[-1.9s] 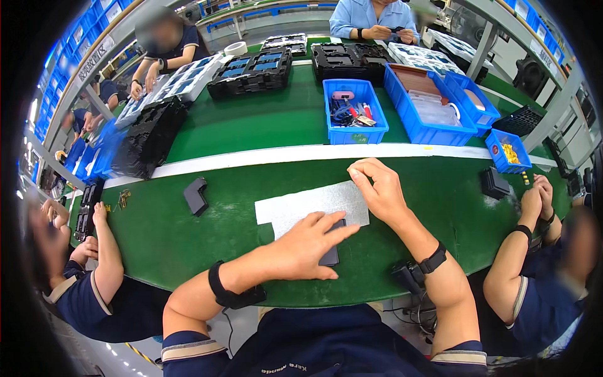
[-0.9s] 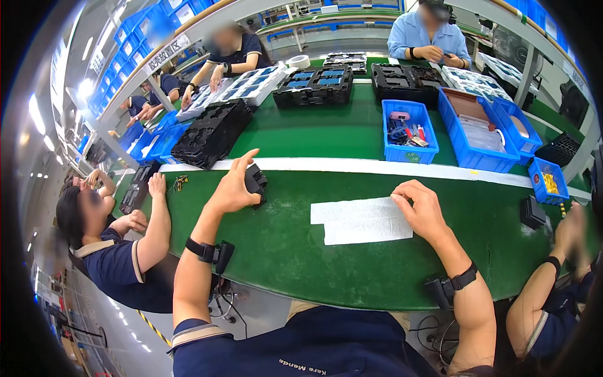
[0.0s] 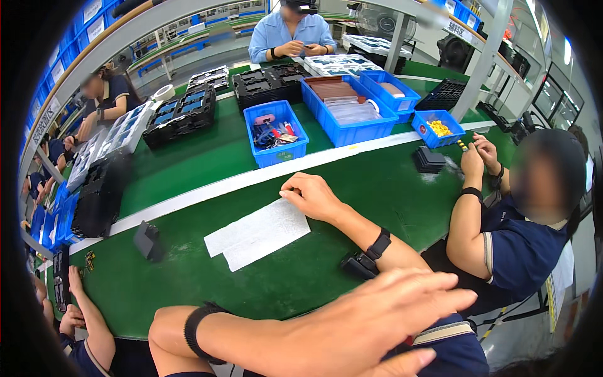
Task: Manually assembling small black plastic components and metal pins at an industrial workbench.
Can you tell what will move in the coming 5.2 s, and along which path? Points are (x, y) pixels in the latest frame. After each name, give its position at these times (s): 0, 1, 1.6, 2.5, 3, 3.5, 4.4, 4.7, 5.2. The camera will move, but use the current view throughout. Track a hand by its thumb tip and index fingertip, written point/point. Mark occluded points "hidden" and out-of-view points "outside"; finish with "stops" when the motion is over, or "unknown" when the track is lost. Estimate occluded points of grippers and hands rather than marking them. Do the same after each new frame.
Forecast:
stack of black L-shaped components: (430, 160) (430, 160) (419, 163) (333, 184) (331, 181) (338, 181) stops
black L-shaped component: hidden hidden hidden hidden hidden (337, 174) (281, 217) (280, 220) (271, 213)
left hand: (427, 352)/(478, 302) (295, 214)/(299, 204) (295, 212)/(299, 204) (298, 214)/(301, 205) (295, 212)/(299, 203) (286, 213)/(290, 205) (274, 212)/(273, 202) (268, 214)/(271, 209) (265, 213)/(262, 210)
right hand: (285, 194)/(288, 192) (432, 136)/(439, 145) (419, 144)/(428, 159) (347, 202)/(336, 158) (343, 197)/(327, 161) (343, 186)/(337, 163) (285, 209)/(295, 206) (279, 214)/(284, 201) (273, 216)/(279, 209)

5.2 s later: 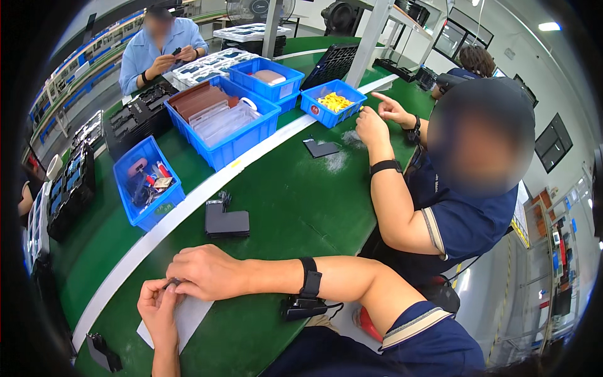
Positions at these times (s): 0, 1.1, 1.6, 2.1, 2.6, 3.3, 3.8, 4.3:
left hand: (171, 286)/(168, 283) (180, 285)/(179, 280) (179, 278)/(182, 272) (186, 277)/(188, 271) (183, 277)/(186, 274) (177, 283)/(179, 283) (176, 284)/(176, 284) (181, 284)/(175, 276)
right hand: (179, 290)/(180, 279) (188, 279)/(186, 276) (200, 264)/(186, 268) (193, 271)/(192, 265) (190, 273)/(189, 266) (189, 279)/(188, 271) (188, 281)/(183, 277) (189, 281)/(191, 275)

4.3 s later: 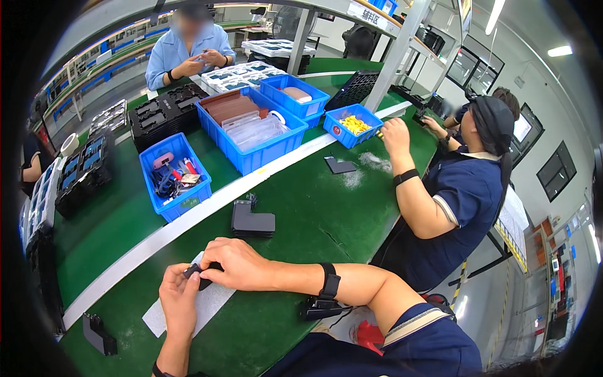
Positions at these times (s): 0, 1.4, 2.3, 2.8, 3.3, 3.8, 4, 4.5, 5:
black L-shaped component: (203, 276) (225, 315) stops
black L-shaped component: hidden hidden (241, 209) (241, 209) (209, 267) (210, 268) (208, 268) (216, 267) (216, 272)
left hand: (197, 275)/(192, 267) (207, 288)/(207, 280) (210, 285)/(210, 278) (215, 285)/(215, 279) (201, 268)/(197, 257) (205, 268)/(205, 259) (194, 264)/(197, 256) (204, 267)/(207, 264) (207, 268)/(210, 261)
right hand: (207, 272)/(209, 267) (209, 256)/(213, 248) (249, 225)/(241, 207) (249, 223)/(242, 209) (220, 275)/(216, 264) (214, 257)/(208, 257) (216, 255)/(206, 256) (216, 259)/(217, 256) (214, 261)/(216, 259)

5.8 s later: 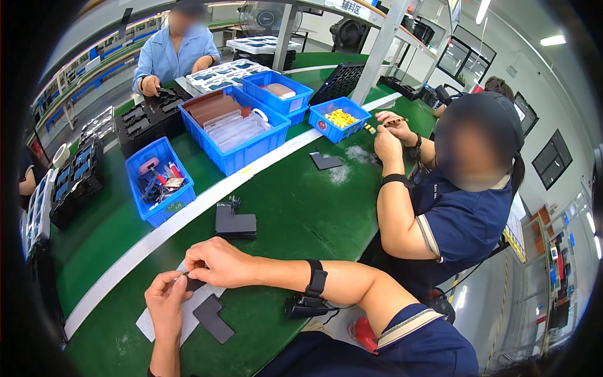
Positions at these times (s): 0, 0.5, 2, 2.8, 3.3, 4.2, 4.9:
black L-shaped component: (194, 282) (190, 283) (190, 277) (213, 321) stops
black L-shaped component: hidden hidden hidden (231, 215) (196, 270) (195, 276) (194, 271)
left hand: (182, 277)/(182, 274) (179, 277)/(179, 274) (194, 275)/(190, 267) (213, 291)/(210, 281) (187, 268)/(185, 259) (183, 276)/(183, 266) (173, 268)/(174, 260)
right hand: (193, 275)/(197, 269) (193, 278)/(191, 274) (202, 270)/(200, 266) (239, 230)/(239, 214) (211, 276)/(203, 266) (198, 265)/(188, 265) (188, 262)/(182, 252)

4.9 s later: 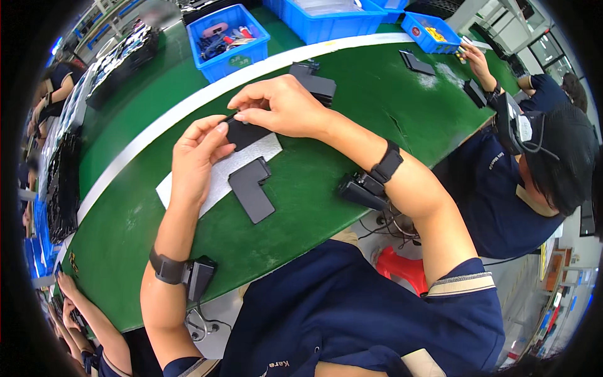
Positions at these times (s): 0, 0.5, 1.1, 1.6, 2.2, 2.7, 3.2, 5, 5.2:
black L-shaped component: (245, 132) (245, 136) (250, 135) (247, 136) (239, 137) (241, 134) (238, 138) (250, 195) (250, 195)
left hand: (220, 125)/(223, 118) (229, 128)/(237, 126) (245, 130)/(251, 126) (248, 131)/(250, 128) (242, 130)/(243, 130) (240, 133)/(238, 126) (237, 126)/(238, 113) (233, 127)/(239, 125) (237, 129)/(242, 127)
right hand: (241, 119)/(236, 108) (257, 120)/(240, 117) (258, 123)/(258, 119) (256, 126)/(254, 119) (253, 127)/(248, 121) (255, 126)/(257, 120) (256, 119)/(254, 113) (257, 120)/(249, 116) (255, 122)/(255, 117)

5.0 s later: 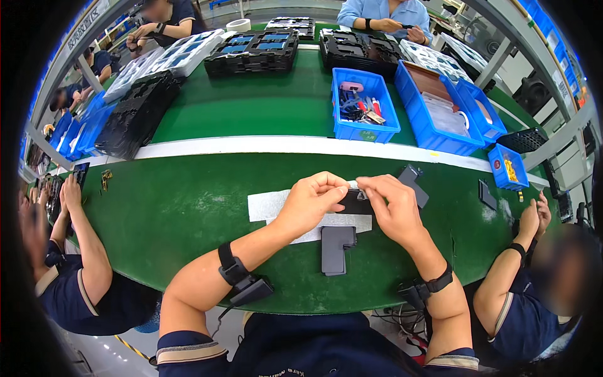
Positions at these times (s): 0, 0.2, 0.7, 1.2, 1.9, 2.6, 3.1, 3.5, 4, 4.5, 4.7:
black L-shaped component: (355, 202) (355, 203) (356, 205) (354, 205) (349, 197) (349, 210) (335, 255) (336, 249) stops
black L-shaped component: hidden hidden hidden hidden hidden hidden (405, 177) (408, 175) (356, 199) (351, 199) (351, 198)
left hand: (343, 187)/(347, 188) (346, 191)/(348, 191) (350, 192)/(353, 190) (350, 196)/(351, 197) (345, 193)/(345, 188) (346, 182)/(354, 174) (350, 230)/(349, 224) (348, 206)/(350, 198) (348, 194)/(350, 188) (348, 191)/(349, 188) (342, 183)/(346, 186)
right hand: (365, 193)/(362, 187) (364, 194)/(365, 190) (364, 196)/(367, 194) (359, 200)/(360, 194) (360, 197)/(364, 192) (374, 183)/(372, 176) (405, 189)/(416, 184) (407, 193)/(416, 183) (364, 192)/(372, 182) (364, 191)/(362, 186) (367, 191)/(359, 186)

